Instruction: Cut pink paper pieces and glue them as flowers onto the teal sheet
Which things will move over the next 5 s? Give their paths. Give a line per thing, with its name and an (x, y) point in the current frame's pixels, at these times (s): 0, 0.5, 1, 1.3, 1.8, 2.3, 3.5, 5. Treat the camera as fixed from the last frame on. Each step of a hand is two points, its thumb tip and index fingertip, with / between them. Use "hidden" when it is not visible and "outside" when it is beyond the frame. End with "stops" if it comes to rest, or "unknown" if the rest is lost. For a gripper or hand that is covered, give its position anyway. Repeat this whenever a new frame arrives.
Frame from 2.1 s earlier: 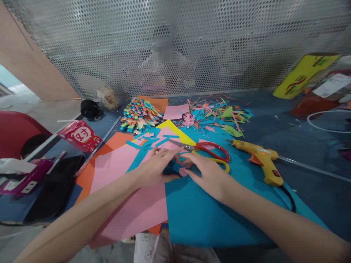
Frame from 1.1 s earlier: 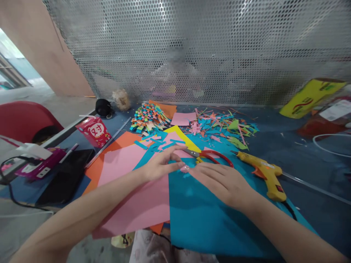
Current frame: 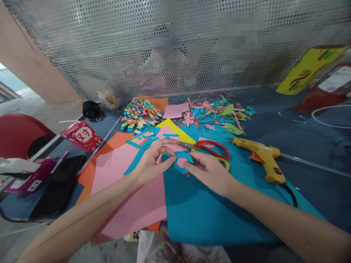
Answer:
pink and teal paper flower: (183, 163) (186, 165) (187, 166) (187, 167) (187, 168) (186, 169) (180, 163) (179, 169)
left hand: (176, 156)/(177, 142) (177, 163)/(181, 147) (178, 165)/(181, 147) (178, 165)/(181, 148) (178, 165)/(182, 149) (178, 166)/(181, 149) (177, 159)/(177, 145) (181, 167)/(179, 147)
right hand: (181, 163)/(184, 168) (178, 167)/(190, 171) (180, 168)/(191, 173) (180, 168)/(191, 173) (181, 168)/(193, 175) (181, 169)/(192, 176) (184, 163)/(190, 171) (184, 167)/(187, 175)

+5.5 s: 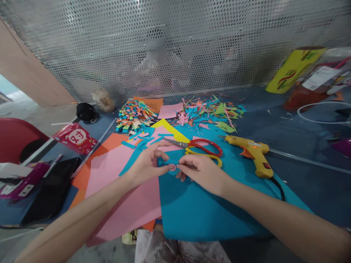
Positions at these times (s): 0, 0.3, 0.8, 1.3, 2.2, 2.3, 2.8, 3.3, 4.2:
left hand: (175, 167)/(172, 146) (173, 163)/(170, 143) (171, 158)/(168, 141) (172, 159)/(169, 141) (172, 157)/(169, 142) (172, 158)/(169, 142) (173, 157)/(171, 142) (174, 162)/(172, 144) (173, 159)/(171, 145)

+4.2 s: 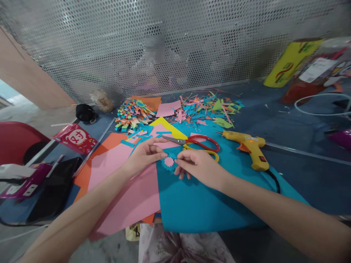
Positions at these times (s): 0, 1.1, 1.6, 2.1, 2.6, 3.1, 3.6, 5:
pink and teal paper flower: (169, 161) (159, 143) (172, 161) (172, 163) (180, 151) (180, 148) (182, 147) (181, 152)
left hand: (170, 155)/(168, 141) (159, 140)/(156, 133) (172, 157)/(171, 147) (172, 159)/(170, 151) (161, 142)/(159, 139) (162, 155)/(168, 152) (161, 151)/(164, 144) (141, 134)/(140, 125)
right hand: (175, 160)/(178, 168) (184, 161)/(179, 150) (168, 164)/(179, 163) (168, 165)/(180, 168) (175, 151)/(184, 157) (172, 150)/(180, 153) (177, 146)/(182, 151) (173, 153)/(181, 155)

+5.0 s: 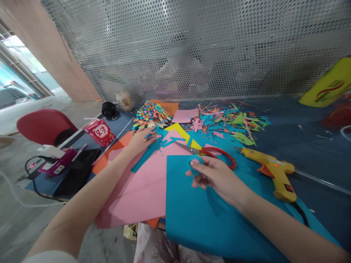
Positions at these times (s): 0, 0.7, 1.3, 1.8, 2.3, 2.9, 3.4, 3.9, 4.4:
pink and teal paper flower: (194, 163) (190, 170) (189, 171) stops
red and yellow scissors: (208, 154) (208, 154) (208, 154) (208, 154) (200, 157) (200, 157) (205, 156) (206, 158) hidden
pink paper strip: hidden hidden (151, 129) (155, 137) (162, 143) (166, 147) (162, 138) (165, 128) (165, 135)
left hand: (155, 137)/(156, 128) (158, 139)/(160, 128) (153, 132)/(152, 126) (153, 130)/(149, 125) (162, 136)/(157, 129) (167, 143)/(163, 133) (161, 134)/(151, 128) (170, 127)/(162, 126) (168, 131)/(162, 135)
right hand: (186, 162)/(194, 166) (182, 169)/(190, 171) (181, 169)/(189, 172) (180, 170)/(187, 171) (201, 159)/(197, 152) (216, 170)/(209, 160) (200, 161)/(211, 153) (200, 163)/(201, 158) unknown

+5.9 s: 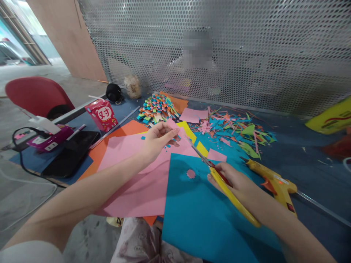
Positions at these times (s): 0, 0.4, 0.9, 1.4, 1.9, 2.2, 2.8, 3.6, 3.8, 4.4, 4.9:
pink paper strip: (180, 133) (181, 133) (181, 134) (180, 132) (182, 134) (183, 135) (185, 139) (186, 141) stops
left hand: (183, 129)/(173, 132) (183, 128)/(172, 133) (183, 128)/(172, 132) (184, 134)/(178, 137) (187, 138)/(180, 141) (186, 138)/(180, 141) (189, 140)/(181, 144) (188, 141)/(182, 146) stops

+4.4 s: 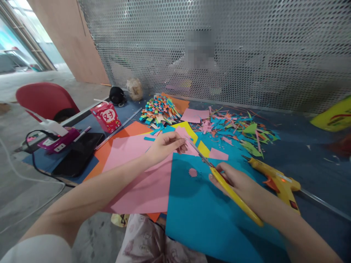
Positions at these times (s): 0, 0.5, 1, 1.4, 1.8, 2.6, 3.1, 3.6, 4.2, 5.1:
pink paper strip: (188, 142) (188, 143) (191, 147) (191, 148) (191, 147) (192, 148) (194, 153) (195, 154) (174, 128) (182, 134)
left hand: (189, 139)/(183, 146) (189, 140)/(183, 146) (191, 141)/(185, 147) (191, 141)/(185, 148) (189, 141)/(184, 147) (189, 139)/(184, 149) (190, 144)/(187, 152) (193, 146)/(188, 155) (176, 126)/(175, 132) (178, 128)/(175, 134)
right hand: (204, 174)/(216, 181) (204, 174)/(217, 180) (203, 174)/(214, 180) (203, 174)/(215, 180) (202, 173)/(215, 179) (200, 175)/(216, 179) (202, 176)/(215, 179) (201, 175)/(210, 179) (205, 169)/(215, 174) (204, 173)/(216, 179)

